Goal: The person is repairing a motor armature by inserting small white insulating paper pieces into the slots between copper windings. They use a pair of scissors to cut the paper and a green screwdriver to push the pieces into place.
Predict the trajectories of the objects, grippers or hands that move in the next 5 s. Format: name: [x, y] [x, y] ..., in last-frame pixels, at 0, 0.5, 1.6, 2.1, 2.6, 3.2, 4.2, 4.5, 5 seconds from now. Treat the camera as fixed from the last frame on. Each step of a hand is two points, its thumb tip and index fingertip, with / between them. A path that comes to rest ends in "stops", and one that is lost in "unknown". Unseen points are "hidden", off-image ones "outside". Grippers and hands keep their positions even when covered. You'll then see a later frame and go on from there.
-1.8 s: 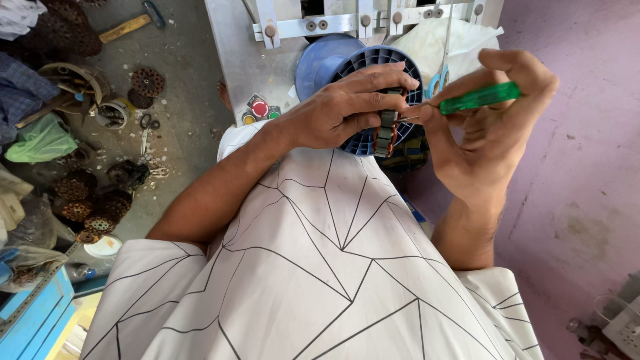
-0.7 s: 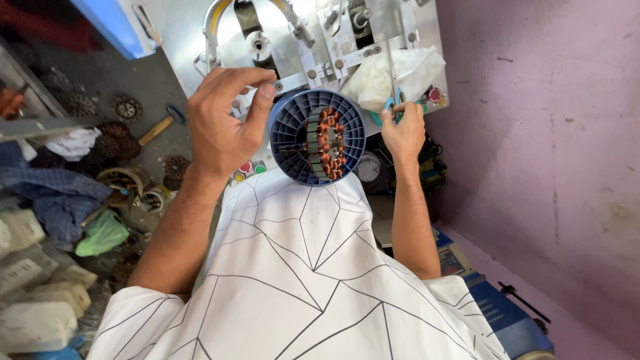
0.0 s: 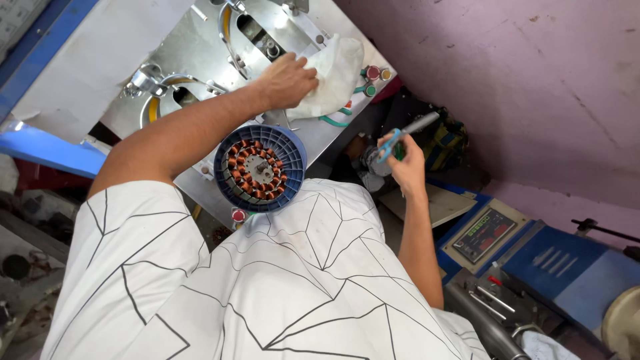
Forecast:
green screwdriver: [399, 152] [396, 175] [396, 179] [396, 177] [374, 181] [311, 215] [309, 227] stops
blue-handled scissors: [405, 131] [402, 149] [393, 150] [392, 151] [367, 148] [293, 189] [289, 205] [288, 204] [281, 210]
small white insulating paper piece: hidden hidden hidden hidden [251, 95] [216, 215] [221, 202] [219, 202] [202, 203]
left hand: [305, 92]/[308, 86] [314, 102]/[307, 99] [304, 95]/[304, 95] [308, 90]/[311, 89] [238, 91]/[254, 85] [216, 220]/[199, 198] [219, 204]/[199, 185] [217, 203]/[199, 186] [206, 204]/[200, 199]
right hand: [381, 153]/[386, 140] [382, 173]/[385, 162] [383, 177]/[383, 167] [383, 177]/[383, 166] [352, 190]/[352, 169] [298, 246]/[298, 211] [296, 255]/[297, 225] stops

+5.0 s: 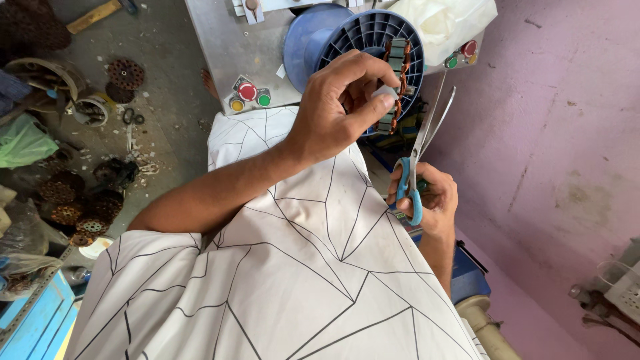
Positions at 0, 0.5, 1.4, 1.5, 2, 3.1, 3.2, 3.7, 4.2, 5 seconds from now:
green screwdriver: [422, 186] [421, 181] [423, 182] [423, 181] [424, 210] [435, 207] [438, 180] [411, 117] [429, 188] [430, 182]
blue-handled scissors: [417, 155] [416, 152] [419, 150] [419, 149] [420, 164] [426, 156] [432, 126] [415, 72] [427, 85] [427, 85]
small white insulating paper piece: [385, 94] [391, 92] [393, 103] [394, 103] [432, 77] [446, 89] [441, 93] [384, 147] [402, 151] [403, 145]
left hand: [390, 98]/[390, 88] [398, 101]/[380, 92] [395, 104]/[399, 92] [392, 103]/[384, 78] [415, 75]/[435, 60] [441, 93]/[443, 79] [438, 98]/[441, 80] [378, 142]/[377, 142] [398, 155]/[396, 150] [396, 147]/[399, 142]
right hand: [396, 202]/[398, 174] [396, 197]/[397, 173] [395, 197]/[398, 171] [395, 197]/[398, 170] [385, 216]/[398, 189] [394, 195]/[406, 179] [403, 165]/[423, 157] [400, 122]/[413, 108] [404, 150]/[410, 152] [407, 145]/[412, 142]

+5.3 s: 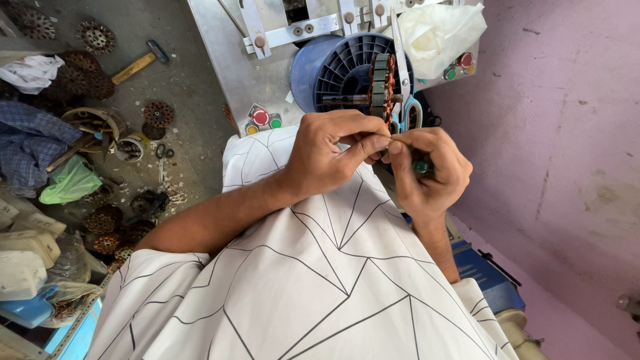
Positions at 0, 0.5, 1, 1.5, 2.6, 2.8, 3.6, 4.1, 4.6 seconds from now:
green screwdriver: [421, 167] [430, 161] [421, 167] [416, 164] [420, 171] [417, 172] [435, 148] [411, 157] [409, 149]
copper-wound motor armature: [382, 92] [382, 92] [382, 92] [382, 92] [382, 92] [382, 92] [378, 101] [377, 103] [370, 108]
small white insulating paper piece: [391, 139] [395, 145] [386, 137] [385, 144] [389, 138] [388, 139] [400, 115] [389, 115] [386, 113]
left hand: [383, 140]/[384, 137] [389, 152]/[391, 141] [380, 142]/[385, 131] [378, 137]/[383, 133] [378, 139]/[385, 131] [377, 138]/[383, 133] [367, 121]/[384, 91] [377, 106]/[399, 92] [378, 112]/[396, 96]
right hand: [395, 137]/[402, 137] [398, 140]/[407, 136] [390, 142]/[397, 137] [391, 139]/[395, 136] [395, 140]/[398, 136] [394, 141]/[398, 136] [399, 122]/[412, 114] [393, 118]/[397, 116] [389, 118]/[390, 115]

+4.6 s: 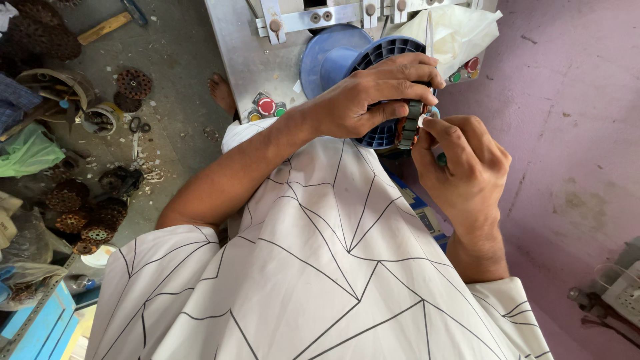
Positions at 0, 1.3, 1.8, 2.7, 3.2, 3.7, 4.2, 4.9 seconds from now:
green screwdriver: [442, 159] [473, 96] [474, 116] [474, 100] [501, 91] [490, 147] [448, 180] [516, 121]
copper-wound motor armature: [410, 115] [407, 107] [410, 102] [408, 109] [410, 104] [416, 102] [418, 104] [419, 108]
left hand: [413, 118]/[433, 103] [398, 131]/[431, 84] [397, 130]/[431, 78] [401, 131]/[429, 90] [405, 155]/[439, 66] [412, 140]/[440, 82] [408, 122]/[433, 96] [411, 108]/[436, 93]
right hand: [422, 125]/[427, 123] [423, 114]/[432, 105] [424, 122]/[431, 113] [423, 108]/[433, 99] [495, 84]/[540, 54] [464, 129]/[517, 148] [432, 147]/[461, 192] [474, 111]/[541, 121]

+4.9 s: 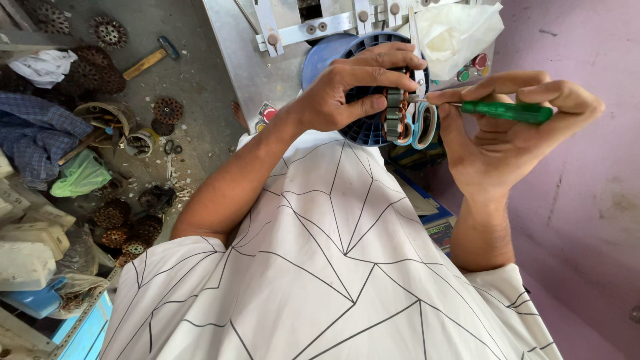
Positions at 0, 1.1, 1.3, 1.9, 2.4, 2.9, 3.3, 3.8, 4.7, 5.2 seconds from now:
green screwdriver: [490, 109] [459, 63] [458, 75] [450, 51] [458, 58] [513, 135] [444, 148] hidden hidden hidden
blue-handled scissors: [419, 82] [419, 82] [419, 82] [419, 82] [419, 82] [419, 82] [416, 87] [417, 84] [419, 137] [419, 139]
small white insulating paper piece: hidden hidden hidden hidden [435, 51] [462, 116] [433, 105] [450, 86] [463, 49] [455, 54]
left hand: [391, 106]/[413, 88] [382, 91]/[411, 46] [392, 89]/[417, 50] [394, 86]/[415, 53] [398, 82]/[414, 54] [468, 136]/[474, 109] [435, 101]/[436, 99] [451, 90]/[454, 71] [458, 58]/[459, 39] [451, 64]/[455, 42]
right hand: [449, 103]/[514, 106] [454, 51]/[452, 45] [437, 43]/[439, 40] [442, 46]/[444, 44] [437, 47]/[444, 48] [466, 120]/[476, 120] [420, 139]/[441, 123] [408, 130]/[425, 115] [393, 188]/[399, 162] [394, 187]/[399, 164]

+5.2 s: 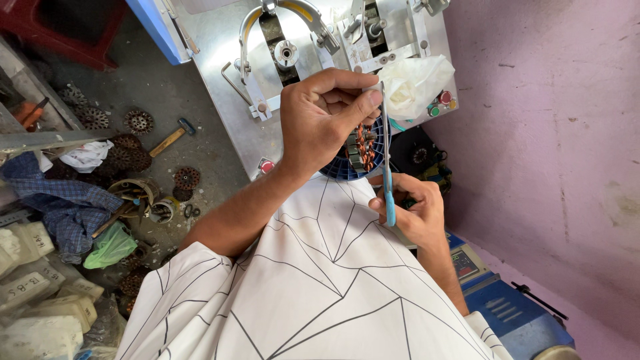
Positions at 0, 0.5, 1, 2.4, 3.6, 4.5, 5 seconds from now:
green screwdriver: hidden [420, 182] [410, 181] [389, 186] [401, 187] [406, 177] [403, 175]
blue-handled scissors: [386, 160] [379, 132] [373, 120] stops
small white insulating paper piece: [376, 88] [363, 116] [371, 162] [360, 161] [365, 164] [367, 157] [372, 144]
left hand: [374, 95]/[375, 81] [358, 116]/[360, 108] [364, 160]/[364, 157] [354, 157]/[354, 155] [360, 167]/[362, 157] [363, 170]/[360, 153] [354, 154]/[370, 126]
right hand: [370, 202]/[373, 183] [374, 177]/[385, 161] [375, 162]/[382, 157] [365, 162]/[369, 157] [370, 166]/[373, 159] [373, 162]/[375, 151] [376, 152]/[380, 142]

